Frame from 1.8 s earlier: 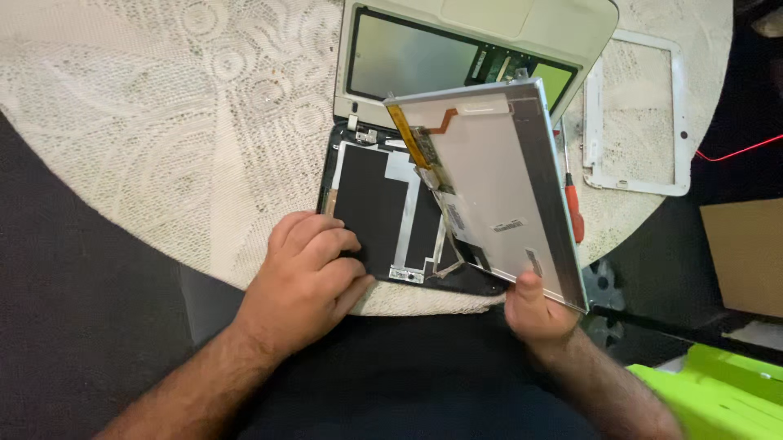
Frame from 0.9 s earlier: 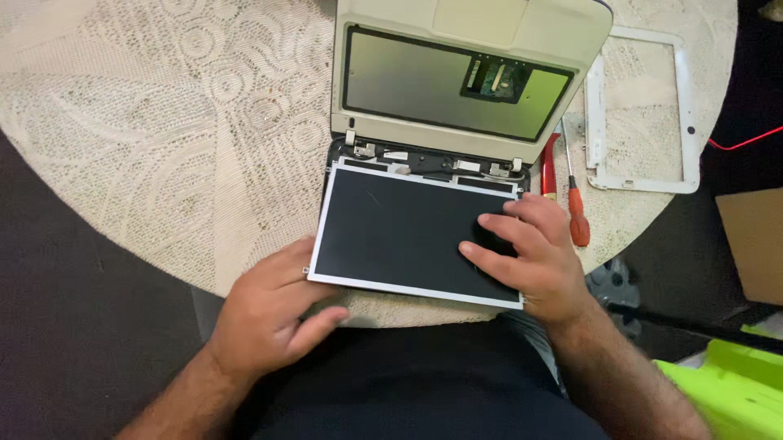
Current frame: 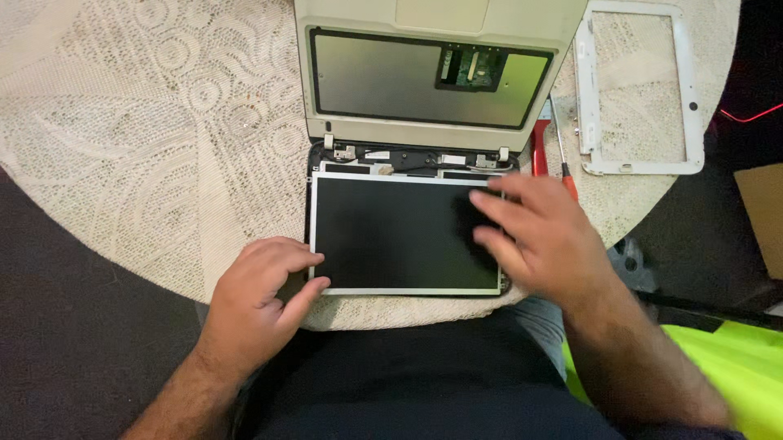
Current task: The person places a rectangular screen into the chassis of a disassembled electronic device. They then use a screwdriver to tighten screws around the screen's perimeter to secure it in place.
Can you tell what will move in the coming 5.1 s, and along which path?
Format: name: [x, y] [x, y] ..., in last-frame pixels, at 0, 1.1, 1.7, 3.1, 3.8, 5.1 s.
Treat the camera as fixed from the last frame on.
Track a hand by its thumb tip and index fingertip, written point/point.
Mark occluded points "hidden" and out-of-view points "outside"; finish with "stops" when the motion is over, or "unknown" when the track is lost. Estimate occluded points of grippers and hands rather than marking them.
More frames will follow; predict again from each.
left hand: [327, 280]/[320, 260] [337, 300]/[322, 264] stops
right hand: [476, 234]/[474, 198] [472, 183]/[466, 174] [469, 177]/[466, 163] [463, 187]/[464, 171] [461, 189]/[463, 172] [461, 189]/[463, 160]

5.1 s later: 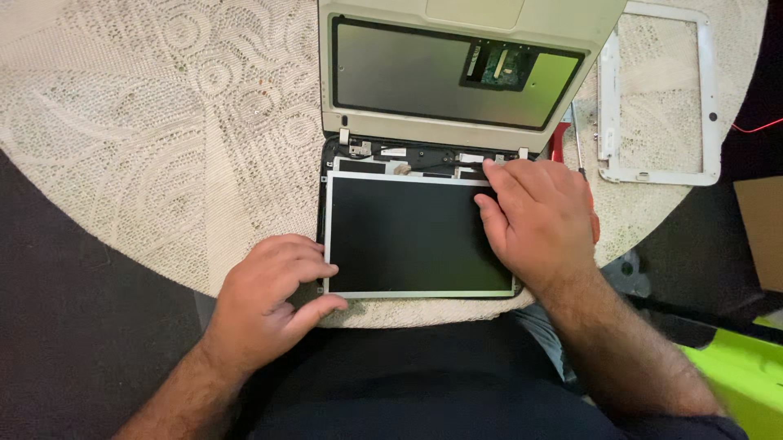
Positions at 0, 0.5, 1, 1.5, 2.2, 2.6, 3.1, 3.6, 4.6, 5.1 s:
rectangular LCD screen panel: [420, 236] [419, 236] [419, 236] [420, 239] [421, 236] [422, 232] [423, 232] [429, 227] [431, 222] [437, 223]
left hand: [351, 304]/[334, 273] [350, 304]/[335, 271] [353, 304]/[335, 272] [354, 303]/[341, 272] [359, 297]/[342, 264] [354, 294]/[341, 247] [355, 295]/[321, 200] [360, 296]/[327, 198] [348, 283]/[332, 192] [370, 286]/[340, 197]
right hand: [482, 192]/[486, 162] [477, 197]/[467, 171] [472, 195]/[475, 166] [462, 218]/[479, 165] [464, 232]/[483, 186] [489, 278]/[508, 240] [510, 299]/[523, 255] [510, 294]/[527, 251] [511, 276]/[519, 252] [509, 267]/[525, 258]

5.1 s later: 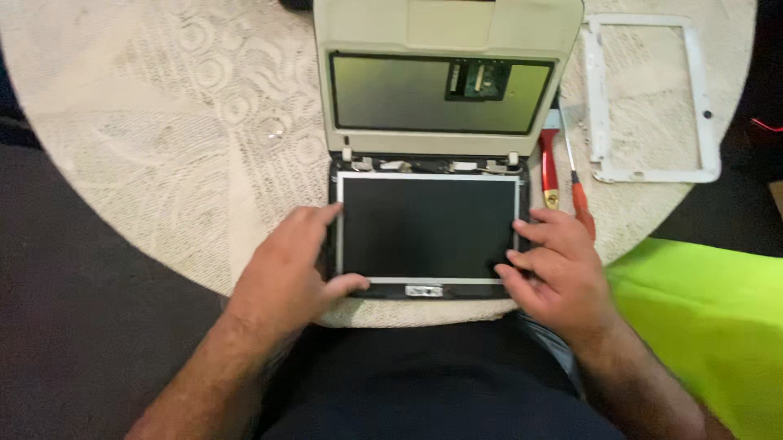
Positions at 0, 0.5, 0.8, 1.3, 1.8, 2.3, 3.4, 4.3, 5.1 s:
left hand: [367, 288]/[338, 207] [357, 274]/[339, 199] [351, 277]/[338, 193] [358, 296]/[343, 191] [356, 235]/[324, 188] [356, 249]/[315, 184] [334, 285]/[337, 238] [334, 282]/[320, 220] [366, 265]/[338, 184]
right hand: [497, 267]/[512, 258] [496, 261]/[511, 260] [490, 253]/[505, 252] [511, 281]/[518, 264] [532, 295]/[537, 272] [521, 294]/[537, 283] [515, 289]/[527, 276] [507, 286]/[514, 277] [468, 241]/[486, 234]

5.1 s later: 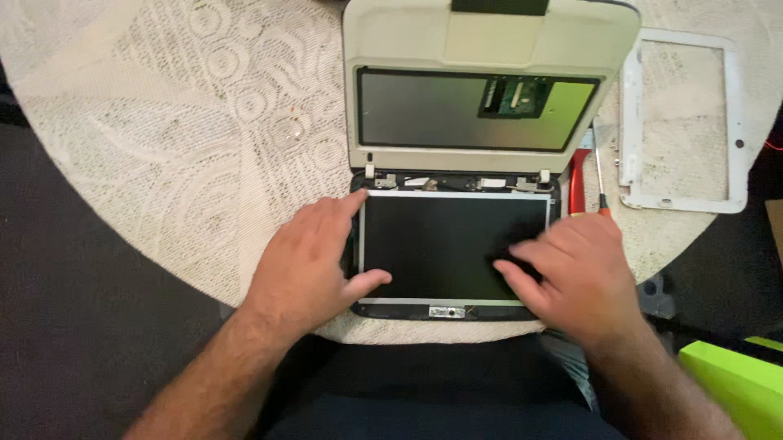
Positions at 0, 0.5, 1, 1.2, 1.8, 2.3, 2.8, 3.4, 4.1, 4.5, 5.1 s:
right hand: [495, 262]/[514, 256] [437, 245]/[446, 181] [444, 230]/[450, 187] [443, 230]/[449, 188] [442, 229]/[449, 189] [442, 228]/[440, 188] [431, 233]/[433, 185] [473, 239]/[453, 177] [513, 255]/[522, 237] [498, 250]/[507, 204] [505, 241]/[533, 200]

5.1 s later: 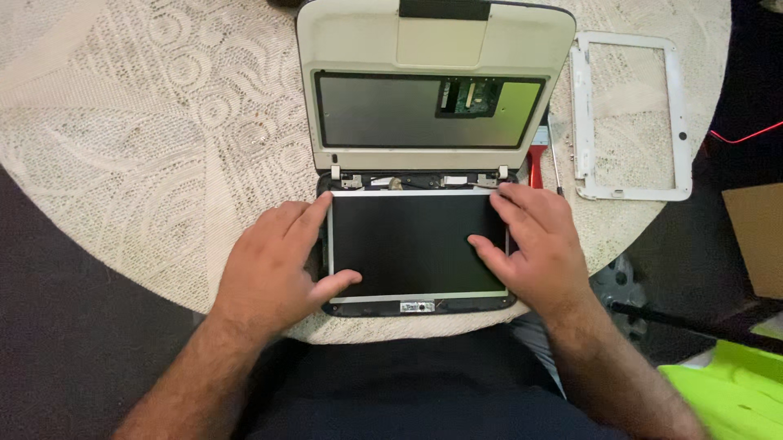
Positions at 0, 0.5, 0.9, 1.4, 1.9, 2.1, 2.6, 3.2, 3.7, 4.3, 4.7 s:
left hand: [358, 278]/[324, 196] [441, 287]/[464, 217] [458, 243]/[462, 191] [457, 236]/[456, 189] [461, 243]/[457, 187] [459, 245]/[456, 189] [356, 207]/[358, 187] [441, 286]/[448, 261] [465, 210]/[478, 200] [465, 225]/[472, 211] [467, 224]/[473, 210]
right hand: [470, 236]/[494, 196] [469, 235]/[483, 189] [468, 229]/[482, 188] [468, 224]/[473, 186] [466, 219]/[474, 187] [469, 226]/[475, 192] [470, 269]/[477, 250] [471, 276]/[476, 269] [479, 275]/[486, 268] [579, 205]/[602, 178] [584, 191]/[606, 180]

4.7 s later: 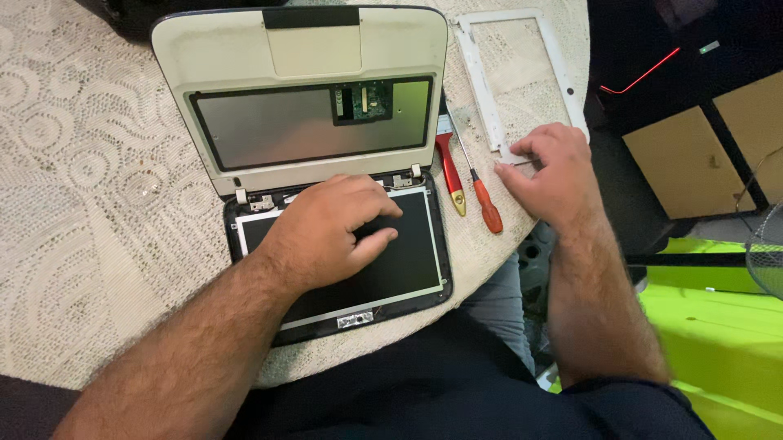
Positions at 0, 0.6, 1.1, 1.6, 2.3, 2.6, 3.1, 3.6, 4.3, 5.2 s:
orange-handled screwdriver: [477, 181] [477, 181] [480, 183] [600, 193] [586, 187] [576, 183] [617, 217] [568, 225] [579, 238] [570, 255]
white plastic screen bezel: [520, 86] [523, 69] [522, 75] stops
tiny metal screw: hidden hidden hidden hidden [481, 143] [477, 144] [433, 207] [389, 235] [394, 236] [393, 247]
left hand: [393, 230]/[396, 215] [391, 221]/[396, 212] [395, 229]/[398, 219] [392, 233]/[398, 217] [390, 232]/[394, 218] [389, 232]/[395, 217] [399, 238]/[411, 201] [400, 237]/[408, 222] [403, 239]/[402, 239] [405, 244]/[399, 242]
right hand: [499, 169]/[514, 155] [488, 143]/[491, 139] [482, 199]/[478, 172] [560, 222]/[595, 183] [595, 184]/[593, 182] [583, 180]/[577, 180] [662, 220]/[629, 208] [609, 224]/[579, 216] [618, 242]/[589, 229] [605, 258]/[582, 246]

